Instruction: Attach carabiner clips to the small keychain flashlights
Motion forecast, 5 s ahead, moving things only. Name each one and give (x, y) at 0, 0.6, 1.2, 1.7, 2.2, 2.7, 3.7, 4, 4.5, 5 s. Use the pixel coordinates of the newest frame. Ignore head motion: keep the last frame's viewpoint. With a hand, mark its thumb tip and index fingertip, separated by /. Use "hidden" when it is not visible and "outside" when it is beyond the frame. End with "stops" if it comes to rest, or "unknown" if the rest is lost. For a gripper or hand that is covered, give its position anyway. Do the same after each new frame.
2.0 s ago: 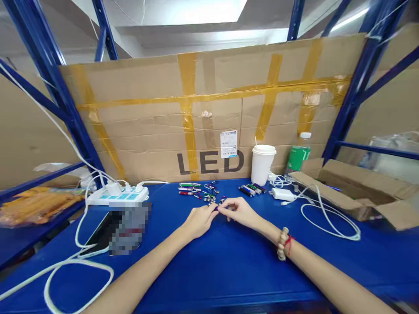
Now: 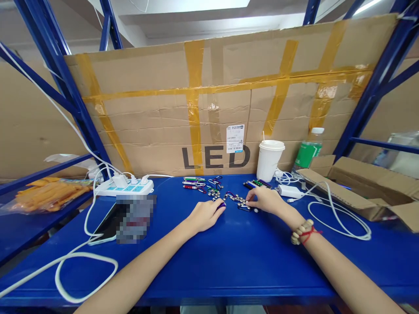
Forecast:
left hand: (224, 207)/(223, 206) (224, 207)/(222, 205) (222, 206)/(221, 203) (223, 206)/(221, 203) (223, 207)/(222, 204) (223, 207)/(222, 204) (221, 203)/(225, 199) stops
right hand: (248, 203)/(248, 202) (238, 193)/(236, 193) (226, 203)/(224, 202) (225, 203)/(225, 203) (242, 192)/(242, 192) (241, 198)/(240, 195) (235, 202)/(233, 198) (235, 203)/(234, 201) (231, 197)/(228, 194) (227, 199)/(223, 194)

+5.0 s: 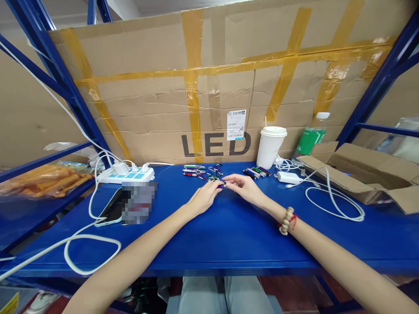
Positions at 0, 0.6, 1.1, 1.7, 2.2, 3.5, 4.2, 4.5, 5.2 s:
purple keychain flashlight: (221, 186) (220, 185) (222, 192) (221, 192) (221, 189) (211, 185) (209, 186) (209, 186) (215, 187)
small metal flashlight end cap: hidden hidden (226, 191) (226, 192) (225, 189) (220, 213) stops
left hand: (221, 189)/(224, 185) (221, 188)/(225, 183) (222, 194)/(224, 192) (222, 193)/(225, 191) (222, 190)/(225, 187) (215, 184)/(214, 180) (216, 184)/(210, 181) (216, 183)/(210, 182) (221, 188)/(220, 182)
right hand: (226, 184)/(222, 180) (225, 186)/(224, 184) (227, 193)/(229, 195) (226, 192)/(232, 195) (226, 190)/(229, 192) (232, 184)/(228, 185) (245, 212)/(242, 204) (236, 208)/(233, 201) (227, 193)/(223, 193)

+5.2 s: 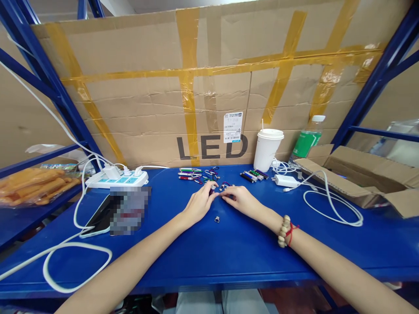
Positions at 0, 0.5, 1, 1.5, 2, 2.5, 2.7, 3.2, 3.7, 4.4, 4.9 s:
left hand: (217, 193)/(217, 186) (220, 196)/(219, 194) (219, 197)/(219, 190) (216, 194)/(216, 187) (217, 192)/(216, 191) (217, 193)/(216, 192) (217, 194)/(217, 193) (219, 196)/(217, 195) (216, 197)/(219, 193) (214, 192)/(215, 192) (213, 191)/(214, 192)
right hand: (224, 198)/(219, 198) (221, 193)/(219, 190) (221, 193)/(215, 185) (221, 192)/(215, 185) (222, 198)/(218, 191) (222, 198)/(218, 196) (221, 200)/(221, 199) (222, 191)/(220, 190) (219, 197)/(216, 196) (216, 230)/(211, 217) (212, 228)/(210, 222)

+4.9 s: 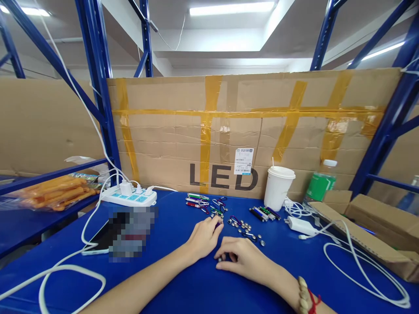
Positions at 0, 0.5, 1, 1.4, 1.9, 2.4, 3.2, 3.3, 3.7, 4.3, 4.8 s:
small metal flashlight end cap: (219, 260) (222, 260) (220, 256) (220, 256) (220, 255) (223, 232) (226, 226) stops
left hand: (221, 224)/(222, 225) (222, 225)/(222, 226) (222, 226)/(222, 227) (222, 226)/(222, 227) (222, 225)/(222, 226) (222, 228)/(222, 228) (227, 235)/(228, 224) (227, 234)/(227, 226) (226, 231)/(225, 229) stops
right hand: (218, 270)/(215, 262) (217, 271)/(223, 261) (218, 265)/(219, 258) (217, 265)/(213, 258) (218, 263)/(212, 254) (222, 236)/(223, 231) (227, 223)/(225, 226) (227, 223)/(226, 225) (227, 225)/(225, 223) (226, 229)/(227, 227) (228, 229)/(228, 228)

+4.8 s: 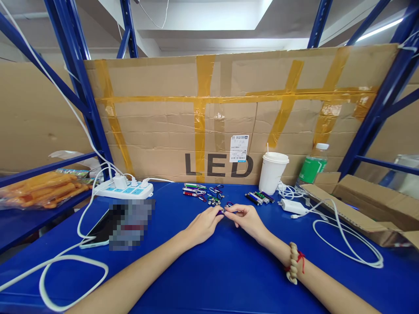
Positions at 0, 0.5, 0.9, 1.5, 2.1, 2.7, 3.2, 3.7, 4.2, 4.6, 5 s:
small metal flashlight end cap: (223, 212) (227, 219) (226, 221) hidden hidden (225, 215) (226, 219) (226, 220) (225, 216) (226, 213) (225, 211)
left hand: (222, 215)/(223, 215) (224, 223)/(223, 225) (224, 223)/(226, 224) (224, 219)/(227, 218) (222, 217)/(225, 215) (222, 217)/(224, 217) (223, 221)/(223, 221) (223, 222)/(224, 221) (222, 218)/(223, 215) (222, 215)/(223, 212) (222, 215)/(224, 210)
right hand: (225, 213)/(224, 213) (226, 222)/(230, 224) (225, 222)/(232, 225) (223, 215)/(229, 222) (222, 215)/(228, 221) (225, 217)/(227, 218) (227, 221)/(230, 223) (226, 222)/(232, 225) (226, 217)/(230, 221) (227, 214)/(229, 217) (228, 211)/(227, 215)

